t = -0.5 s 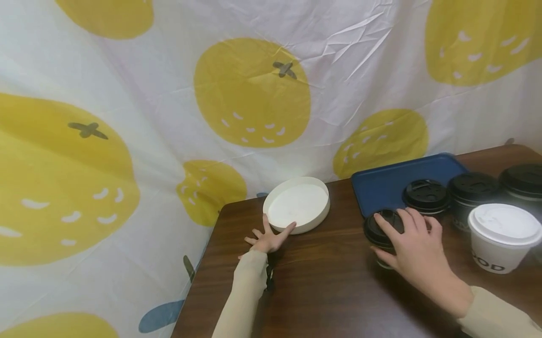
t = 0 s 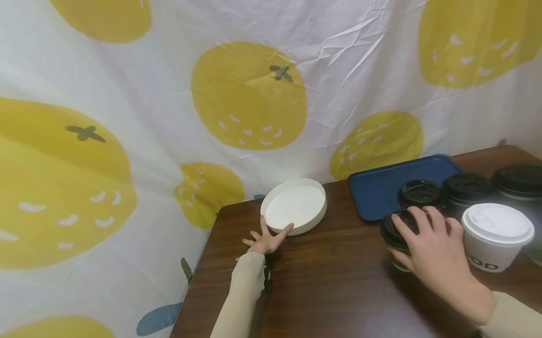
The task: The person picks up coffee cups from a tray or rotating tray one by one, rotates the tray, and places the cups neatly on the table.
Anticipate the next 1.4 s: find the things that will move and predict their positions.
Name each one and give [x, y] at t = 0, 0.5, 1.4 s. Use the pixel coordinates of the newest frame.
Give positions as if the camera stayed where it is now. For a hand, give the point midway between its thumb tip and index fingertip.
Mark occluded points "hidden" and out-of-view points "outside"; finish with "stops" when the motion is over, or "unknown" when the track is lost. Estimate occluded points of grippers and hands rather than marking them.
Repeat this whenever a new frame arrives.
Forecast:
green paper coffee cup with black lid: [401, 238] [417, 240] [432, 241]
right hand: [378, 226] [390, 226] [403, 227]

